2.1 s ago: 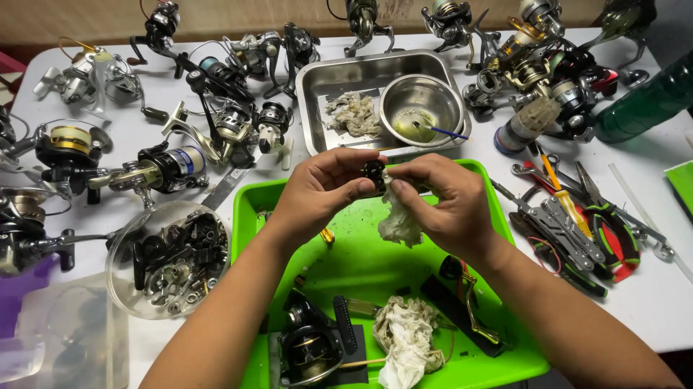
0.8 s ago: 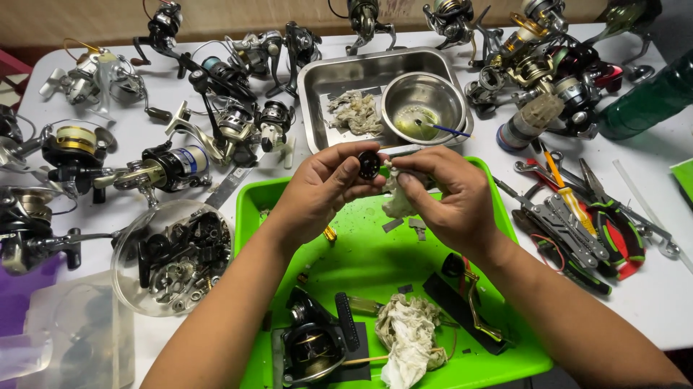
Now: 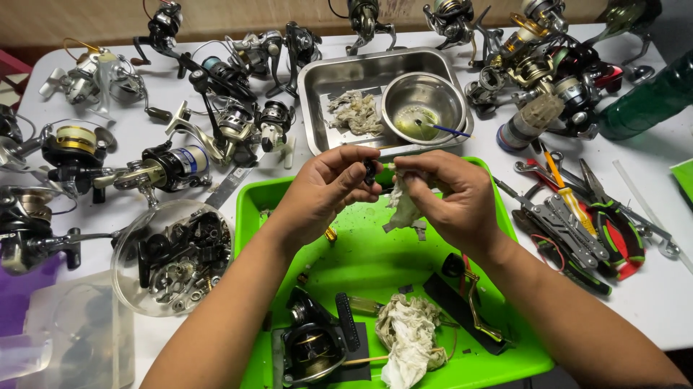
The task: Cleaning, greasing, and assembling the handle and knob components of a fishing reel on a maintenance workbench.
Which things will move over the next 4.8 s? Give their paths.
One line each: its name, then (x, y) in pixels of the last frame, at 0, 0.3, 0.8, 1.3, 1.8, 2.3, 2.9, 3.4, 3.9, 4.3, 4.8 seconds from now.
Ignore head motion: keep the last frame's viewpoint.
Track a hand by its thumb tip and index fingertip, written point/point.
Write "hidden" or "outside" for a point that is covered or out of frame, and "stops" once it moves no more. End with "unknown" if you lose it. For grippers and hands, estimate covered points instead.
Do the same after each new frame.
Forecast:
small round black knob cap: (369, 170) (372, 166) (383, 171) (383, 170) (383, 169) (390, 169) (390, 168) (388, 170) (348, 155) (350, 160) (350, 163)
small stained white tissue: (404, 206) (401, 201) (397, 202) (401, 211) (399, 204) (390, 187) (396, 190) (392, 190) (392, 213) (390, 247) (379, 245)
left hand: (363, 167)/(375, 152) (369, 171)/(372, 153) (385, 182)/(386, 160) (387, 189)/(390, 168) (382, 177)/(385, 159) (388, 174)/(385, 161) (388, 191)/(397, 176) (379, 177)/(378, 147) (350, 160)/(356, 138) (352, 164)/(355, 148) (353, 165)/(353, 148)
right hand: (408, 173)/(397, 162) (409, 171)/(401, 157) (397, 173)/(397, 161) (393, 177)/(396, 165) (391, 172)/(390, 156) (400, 168)/(396, 160) (396, 173)/(398, 150) (388, 176)/(391, 155) (385, 190)/(380, 178) (393, 228)/(366, 234) (386, 217)/(368, 215)

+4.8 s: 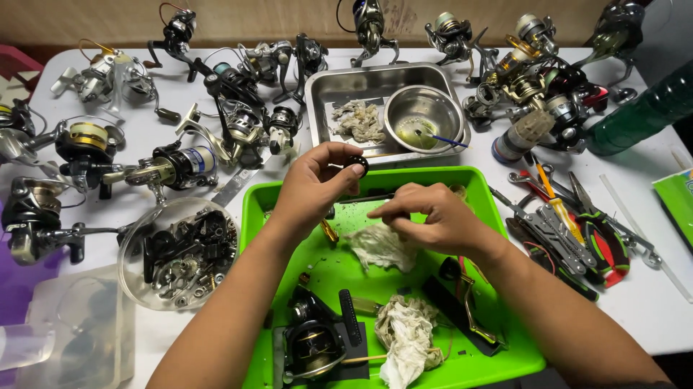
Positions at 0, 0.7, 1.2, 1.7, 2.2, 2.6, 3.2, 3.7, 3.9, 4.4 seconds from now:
small round black knob cap: (356, 166) (360, 174) (364, 175) (362, 177) (365, 178) (372, 186) stops
large crumpled dirty tissue wad: (407, 337) (407, 337) (407, 337) (394, 311) (394, 322) (402, 329) stops
thin wooden stick: (368, 359) (368, 359) (368, 359) (359, 361) (388, 266) (423, 151) (417, 175) (415, 183) stops
left hand: (360, 168)/(359, 153) (364, 180)/(363, 167) (370, 181)/(376, 161) (371, 187)/(374, 166) (369, 187)/(376, 163) (376, 195)/(376, 179) stops
right hand: (390, 219)/(373, 216) (535, 218)/(524, 191) (444, 277)/(442, 261) (383, 355)/(391, 356) (404, 352)/(397, 355) (414, 162)/(423, 150) (402, 180)/(410, 170) (402, 184)/(411, 177) stops

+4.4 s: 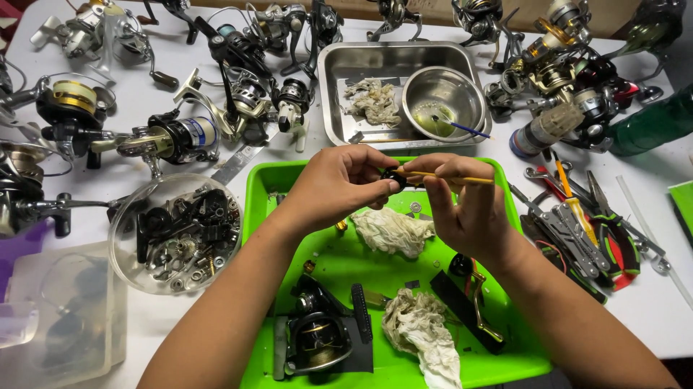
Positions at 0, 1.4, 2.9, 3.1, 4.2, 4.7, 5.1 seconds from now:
small round black knob cap: (393, 177) (394, 177) (392, 174) (392, 174) (388, 165) (376, 153) (374, 153)
thin wooden stick: (446, 177) (450, 182) (445, 184) (448, 185) (466, 180) (478, 128) (482, 117)
left hand: (393, 187)/(395, 165) (393, 184)/(394, 163) (389, 183)/(393, 155) (390, 184)/(394, 155) (386, 175)/(391, 152) (383, 161)/(385, 136) (376, 164)/(380, 140)
right hand: (428, 176)/(441, 171) (432, 181)/(445, 178) (430, 183)/(440, 180) (430, 184)/(439, 183) (455, 185)/(462, 178) (472, 154)/(459, 138) (463, 144)/(440, 125)

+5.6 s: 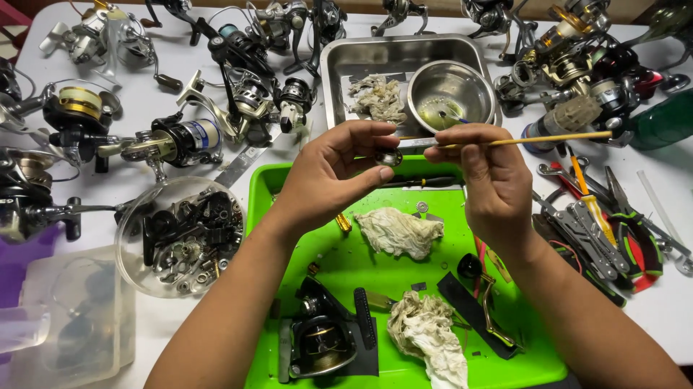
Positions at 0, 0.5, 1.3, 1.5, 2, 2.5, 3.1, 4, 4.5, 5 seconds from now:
small round black knob cap: (389, 157) (400, 176) (399, 179) (402, 177) (388, 171) (374, 151) (364, 152) (396, 176) (403, 178) (405, 177)
thin wooden stick: (524, 140) (489, 166) (481, 182) (488, 181) (491, 122) (446, 124) (419, 193) (387, 282) stops
left hand: (395, 175)/(393, 129) (403, 195)/(398, 116) (405, 198)/(400, 115) (404, 195)/(400, 116) (383, 170)/(380, 121) (371, 155)/(366, 121) (373, 146)/(375, 135) (403, 195)/(405, 123) stops
right hand: (473, 146)/(452, 137) (431, 178)/(433, 163) (420, 183)/(427, 179) (431, 177)/(434, 172) (451, 164)/(450, 146) (447, 153)/(426, 140) (439, 240)/(430, 223) (412, 179)/(402, 151) (423, 179)/(408, 157) (415, 185)/(410, 151)

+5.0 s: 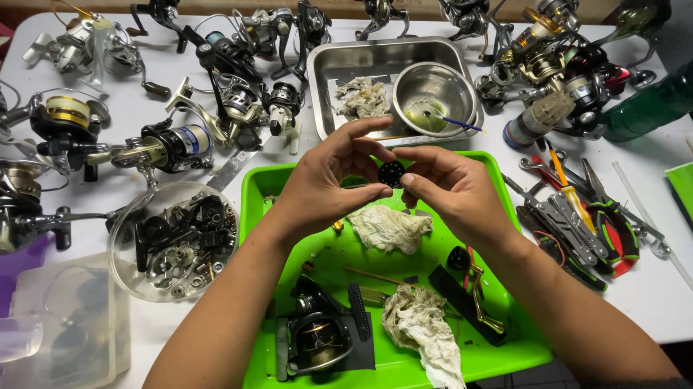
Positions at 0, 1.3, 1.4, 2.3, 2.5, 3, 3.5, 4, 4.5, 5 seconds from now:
small round black knob cap: (392, 173) (395, 185) (396, 185) (399, 178) (416, 166) (570, 158) hidden hidden hidden (439, 138)
gold reel handle with black knob: (474, 285) (474, 285) (474, 285) (474, 285) (474, 285) (474, 285) (474, 285) (485, 280) (463, 153) (395, 180)
left hand: (394, 193)/(389, 118) (394, 200)/(398, 170) (394, 199)/(400, 170) (398, 193)/(406, 160) (381, 162)/(394, 145) (350, 187)/(367, 165) (341, 206)/(356, 195) (375, 225)/(385, 217) (430, 185)/(448, 115) (410, 192)/(420, 166)
right hand: (403, 180)/(397, 148) (399, 186)/(396, 180) (400, 183)/(399, 180) (406, 178)/(400, 134) (418, 167)/(413, 143) (563, 164)/(563, 138) (501, 254)/(497, 250) (463, 283)/(471, 243) (441, 188)/(436, 130) (442, 124)/(419, 103)

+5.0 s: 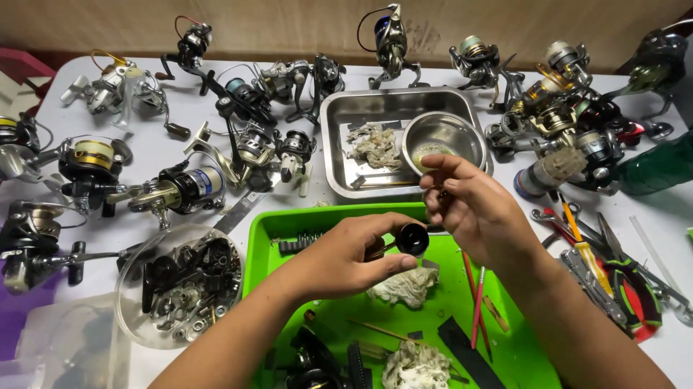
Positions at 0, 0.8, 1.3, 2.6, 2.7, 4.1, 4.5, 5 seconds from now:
small round black knob cap: (445, 197) (428, 190) (411, 211) (399, 231) (399, 232) (398, 232) (399, 236) (396, 243)
gold reel handle with black knob: (398, 242) (383, 233) (390, 243) (385, 243) (384, 243) (387, 237) (388, 239) (385, 243)
left hand: (414, 257)/(425, 228) (388, 241)/(405, 223) (396, 250)/(405, 231) (400, 253)/(408, 234) (391, 250)/(406, 230) (383, 247)/(387, 241) (381, 245)/(383, 242) (383, 247)/(383, 237)
right hand: (449, 184)/(426, 160) (441, 192)/(418, 170) (422, 216)/(413, 198) (411, 240)/(402, 225) (409, 239)/(399, 224) (399, 242)/(399, 216) (398, 246)/(398, 219) (394, 254)/(397, 225)

